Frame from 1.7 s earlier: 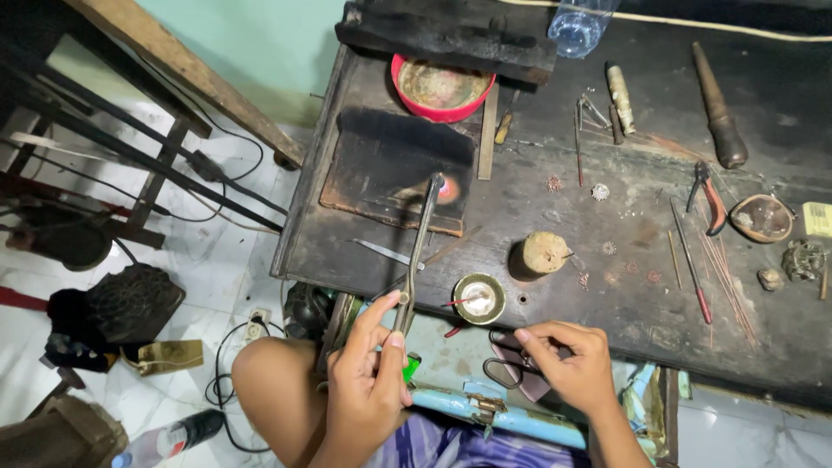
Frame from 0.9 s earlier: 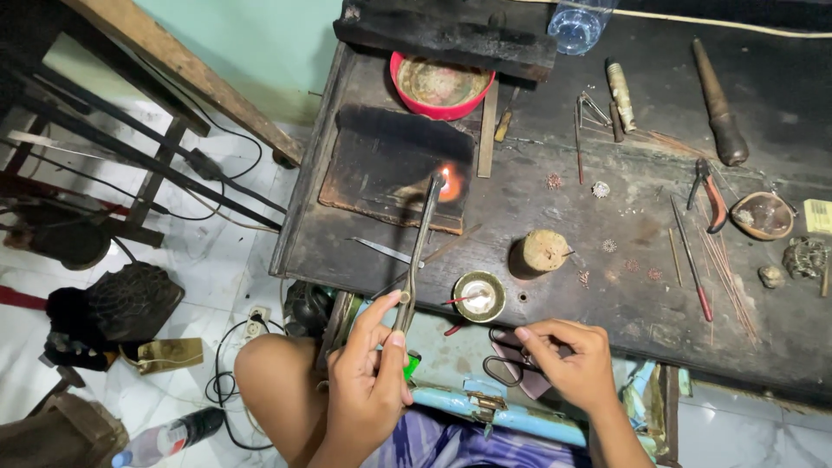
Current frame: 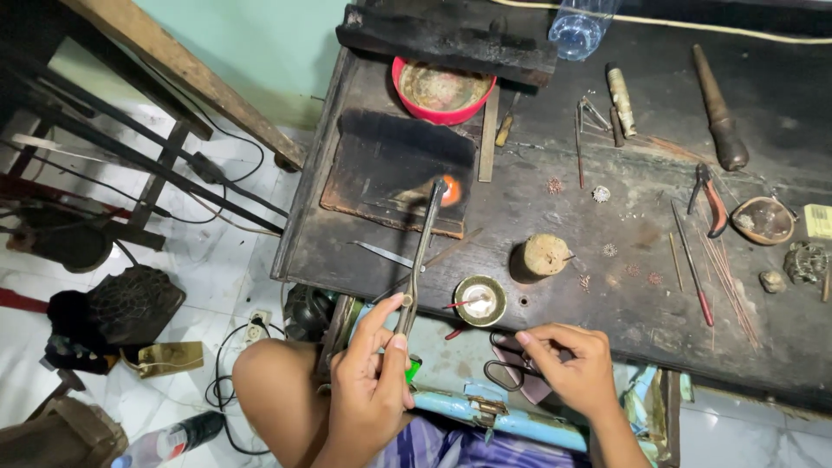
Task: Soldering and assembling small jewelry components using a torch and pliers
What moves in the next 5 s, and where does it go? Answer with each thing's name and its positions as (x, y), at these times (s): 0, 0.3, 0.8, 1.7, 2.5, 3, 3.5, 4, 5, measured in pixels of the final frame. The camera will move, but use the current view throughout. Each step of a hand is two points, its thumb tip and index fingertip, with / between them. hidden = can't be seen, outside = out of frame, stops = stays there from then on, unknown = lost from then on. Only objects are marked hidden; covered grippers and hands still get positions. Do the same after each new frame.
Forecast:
metal gas torch: (413, 276) (413, 275) (410, 275) (410, 274) (413, 272) (410, 272) (399, 267) (307, 263) (259, 165)
left hand: (401, 345)/(401, 297) (399, 348)/(399, 300) (398, 347)/(397, 299) (398, 344)/(397, 298) (400, 338)/(402, 292) (399, 335)/(397, 289) (388, 322)/(384, 277) (312, 334)/(298, 291) (252, 188)/(254, 163)
right hand: (525, 339)/(526, 340) (525, 339)/(526, 339) (525, 338)/(526, 338) (525, 339)/(526, 339) (526, 340)/(526, 341) (526, 342)/(527, 342) (515, 367)/(516, 364) (477, 434)/(475, 400) (463, 426)/(467, 400)

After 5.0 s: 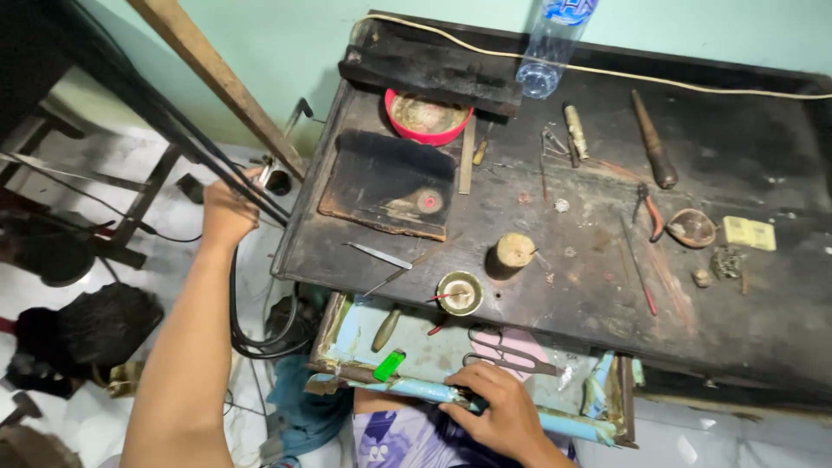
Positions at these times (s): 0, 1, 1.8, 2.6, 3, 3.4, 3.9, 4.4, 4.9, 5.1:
steel tweezers: (380, 255) (382, 261) (376, 206) (397, 210) (393, 209) (441, 250) (480, 292) (480, 307) stops
small round filigree piece: (429, 202) (429, 202) (429, 202) (429, 202) (423, 205) (467, 228) (511, 276) (513, 298) stops
light blue wooden drawer: (468, 355) (466, 374) (459, 401) (460, 411) stops
left hand: (256, 196)/(260, 174) (360, 289)/(384, 262) (376, 209)/(372, 207) (388, 211)/(393, 203) (390, 209)/(396, 204) (432, 259)/(440, 260) (474, 301)/(484, 304) (476, 309)/(489, 308) stops
right hand: (447, 409)/(450, 386) (440, 428)/(451, 407) (464, 425)/(452, 392) (474, 394)/(465, 377) (474, 396)/(466, 378) (502, 397)/(499, 392) (528, 399)/(529, 399) stops

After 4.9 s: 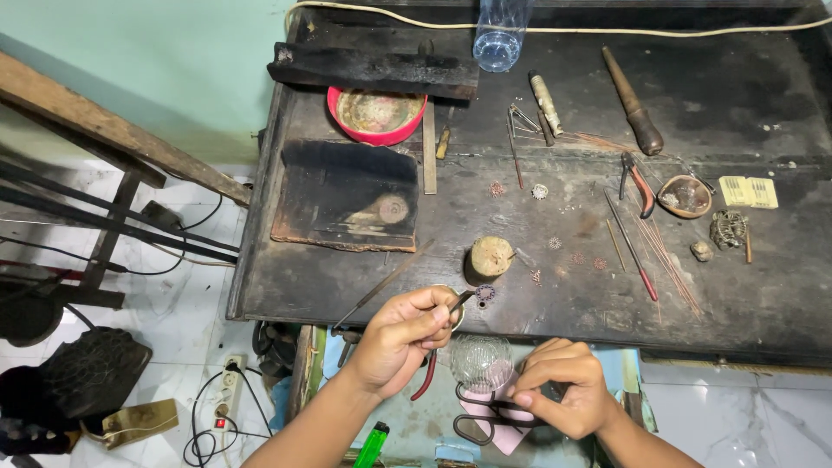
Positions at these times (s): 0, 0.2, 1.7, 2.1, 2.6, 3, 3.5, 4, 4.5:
steel tweezers: (456, 304) (456, 305) (501, 339) (496, 351) (516, 328) (509, 330) (504, 332) (505, 327) (522, 335)
small round filigree piece: (485, 292) (484, 293) (520, 316) (531, 311) (547, 305) (537, 305) (532, 306) (539, 302) (539, 302)
left hand: (444, 316)/(458, 311) (443, 314)/(456, 311) (493, 352)/(499, 353) (511, 350)/(515, 351) (511, 340)/(514, 342) (503, 346)/(503, 347) (500, 348)/(502, 352) (501, 346)/(502, 344) (517, 353)/(520, 330)
right hand: (519, 398)/(520, 398) (519, 398)/(519, 398) (635, 296)/(600, 294) (698, 306)/(649, 301) (681, 296)/(637, 290) (673, 291)/(632, 288) (664, 292)/(623, 290) (668, 290)/(639, 292) (637, 255)/(643, 244)

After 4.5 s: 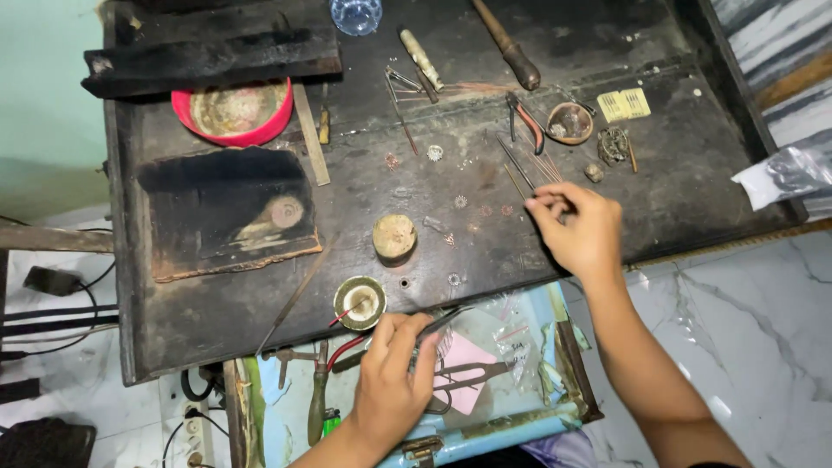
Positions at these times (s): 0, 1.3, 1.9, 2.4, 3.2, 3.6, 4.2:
steel tweezers: (435, 324) (430, 310) (430, 310) (432, 311) (430, 313) (427, 304) (429, 303)
thin metal pick: (519, 189) (474, 275) (473, 277) (472, 279) (476, 275) (486, 269) (488, 267)
left hand: (435, 342)/(433, 319) (426, 328)/(420, 315) (428, 330)/(421, 313) (429, 331)/(422, 314) (425, 334)/(418, 315) (420, 320)/(419, 302) (422, 321)/(422, 305)
right hand: (535, 207)/(539, 195) (464, 288)/(461, 281) (464, 289)/(461, 282) (463, 291)/(460, 284) (474, 283)/(469, 276) (482, 275)/(480, 268) (484, 274)/(483, 267)

